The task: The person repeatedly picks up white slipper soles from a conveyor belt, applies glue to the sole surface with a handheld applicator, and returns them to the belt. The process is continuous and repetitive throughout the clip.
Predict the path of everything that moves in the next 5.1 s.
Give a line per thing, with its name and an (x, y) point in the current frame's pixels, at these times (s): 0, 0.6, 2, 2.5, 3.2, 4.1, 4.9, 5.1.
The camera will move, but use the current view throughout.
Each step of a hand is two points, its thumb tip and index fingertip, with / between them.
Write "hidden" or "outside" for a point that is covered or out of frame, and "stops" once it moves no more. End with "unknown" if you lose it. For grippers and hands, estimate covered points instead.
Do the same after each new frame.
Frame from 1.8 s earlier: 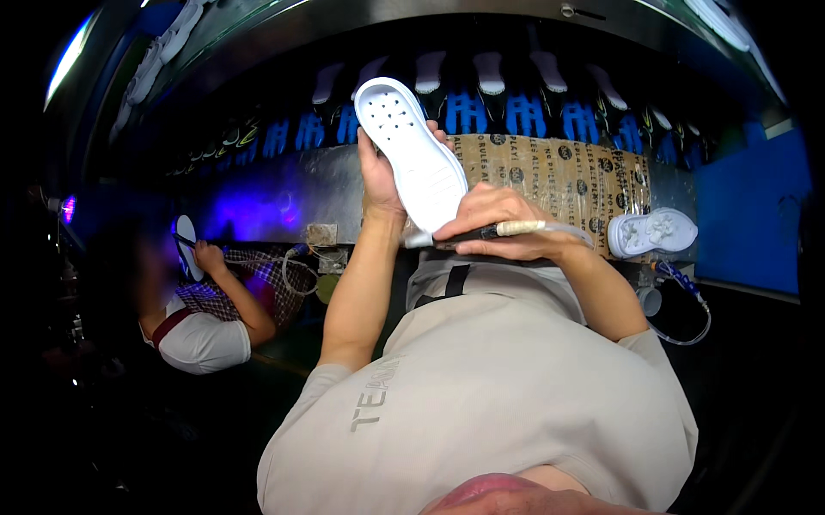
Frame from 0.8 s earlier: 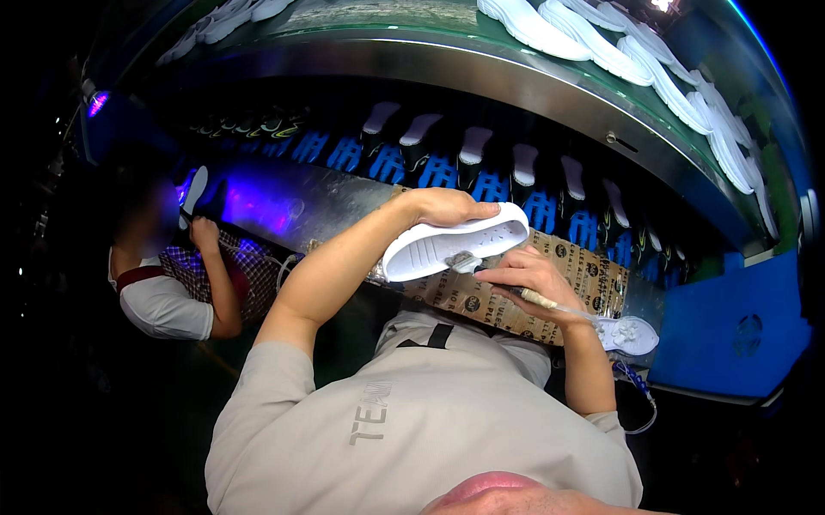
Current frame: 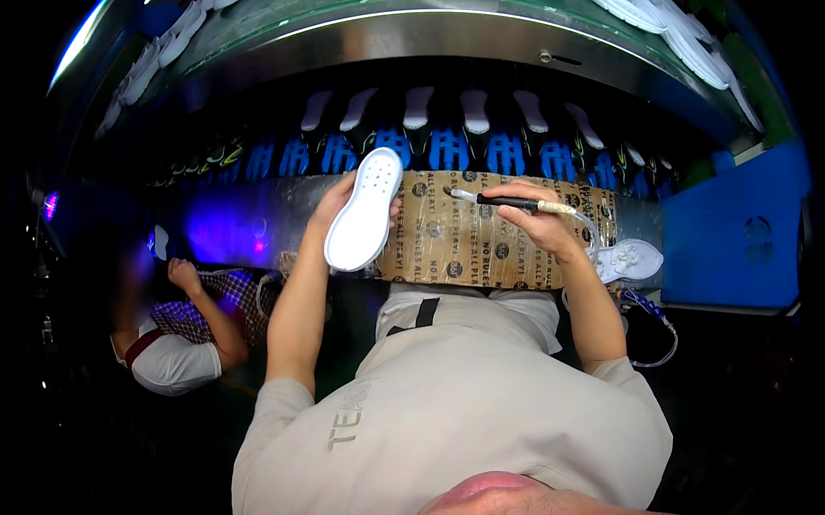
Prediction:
glue applicator brush with hose: (505, 201) (514, 216) (504, 227) (503, 221) (491, 210) (474, 242) (483, 264) (470, 258)
white slipper sole: (365, 210) (352, 90) outside stops
white slipper sole: hidden hidden outside (243, 33) (404, 241) (438, 171) (437, 176) (433, 190)
left hand: (357, 176)/(392, 183) (291, 101)/(375, 81) (235, 17)/(210, 19) (178, 118)/(195, 91) (351, 210)/(411, 200) (367, 149)/(430, 148) (438, 100)/(469, 132) (461, 125)/(457, 163)
right hand: (495, 215)/(486, 198) (505, 220)/(500, 208) (498, 233)/(494, 215) (496, 227)/(492, 210) (481, 214)/(471, 199) (464, 247)/(450, 230) (472, 277)/(454, 259) (460, 271)/(441, 255)

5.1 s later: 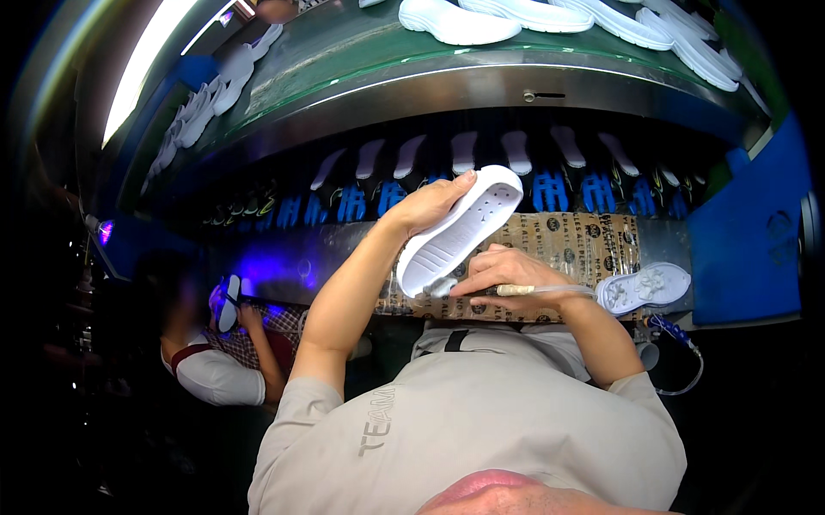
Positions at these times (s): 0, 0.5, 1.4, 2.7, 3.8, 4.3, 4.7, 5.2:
glue applicator brush with hose: (482, 290) (478, 283) (525, 239) (541, 268) (546, 266) (551, 258) (548, 251) (553, 246)
white slipper sole: (459, 230) (425, 256) (388, 272) (477, 15) stops
white slipper sole: hidden hidden hidden hidden (277, 34) (232, 90) (211, 134) (368, 266)
left hand: (473, 172)/(477, 205) (450, 203)/(450, 229) (364, 268)/(396, 254) outside (310, 34)/(294, 20) (231, 116)/(221, 116) (217, 155)/(208, 171) (326, 227)/(326, 214)
right hand: (474, 301)/(456, 288) (469, 294)/(449, 280) (515, 248)/(507, 234) (536, 272)/(533, 256) (540, 273)/(537, 258) (544, 264)/(542, 253) (544, 257)/(542, 246) (550, 250)/(548, 240)

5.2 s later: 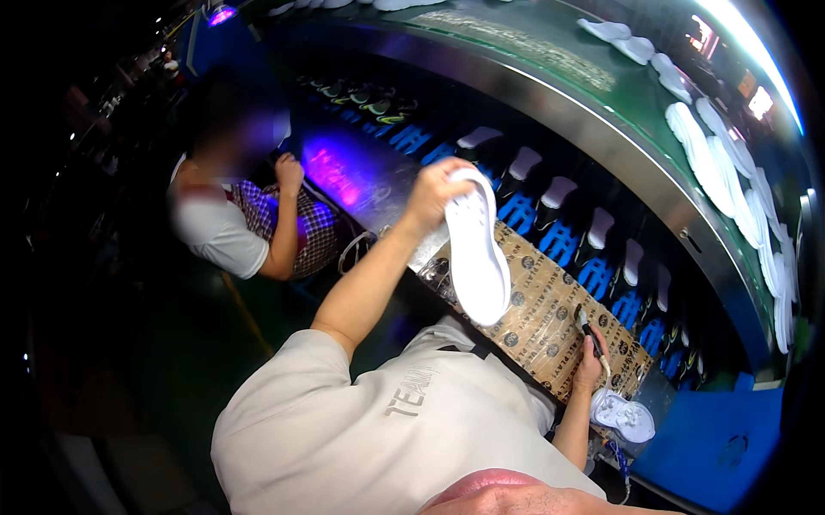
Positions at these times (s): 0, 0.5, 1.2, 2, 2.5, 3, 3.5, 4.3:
glue applicator brush with hose: (592, 337) (596, 326) (539, 297) (533, 331) (560, 322) (587, 323) (603, 324) (563, 337)
white slipper sole: (477, 247) (489, 315) (512, 283) (537, 261) (528, 281) (510, 262) (669, 118) (669, 118)
left hand: (471, 187)/(475, 176) (481, 259)/(523, 277) (489, 230)/(525, 242) (561, 206)/(571, 237) (585, 269)/(560, 268) (568, 254)/(539, 259) (606, 15)/(608, 22) (384, 11)/(374, 4)
right hand: (588, 339)/(591, 330) (595, 328)/(595, 313) (526, 301)/(526, 282) (519, 338)/(514, 318) (543, 329)/(542, 309) (566, 330)/(565, 313) (592, 330)/(594, 311) (555, 335)/(561, 322)

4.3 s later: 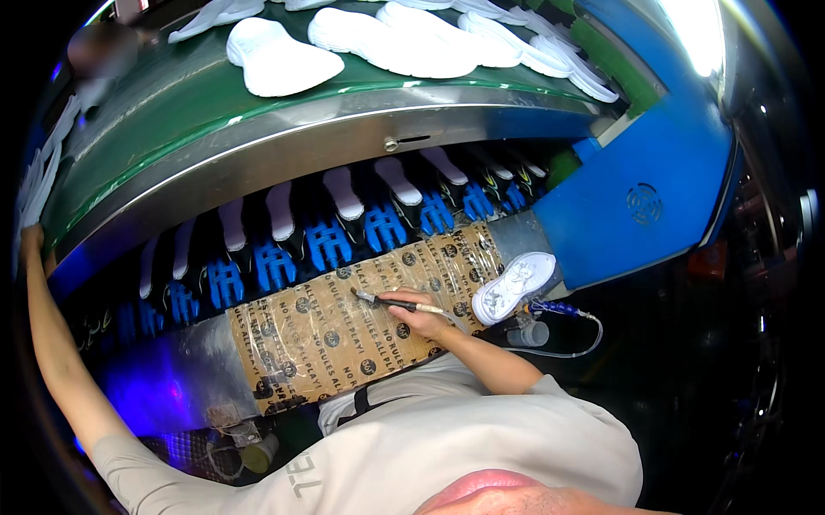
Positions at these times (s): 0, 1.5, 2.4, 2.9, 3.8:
glue applicator brush with hose: (397, 304) (370, 315) (360, 347) (376, 362) (373, 336)
white slipper sole: (35, 200) (366, 357) (302, 340) (281, 314) (303, 334)
right hand: (391, 310)/(382, 297) (367, 321)/(353, 308) (360, 372)/(339, 362) (371, 386)/(349, 379) (366, 353)/(346, 350)

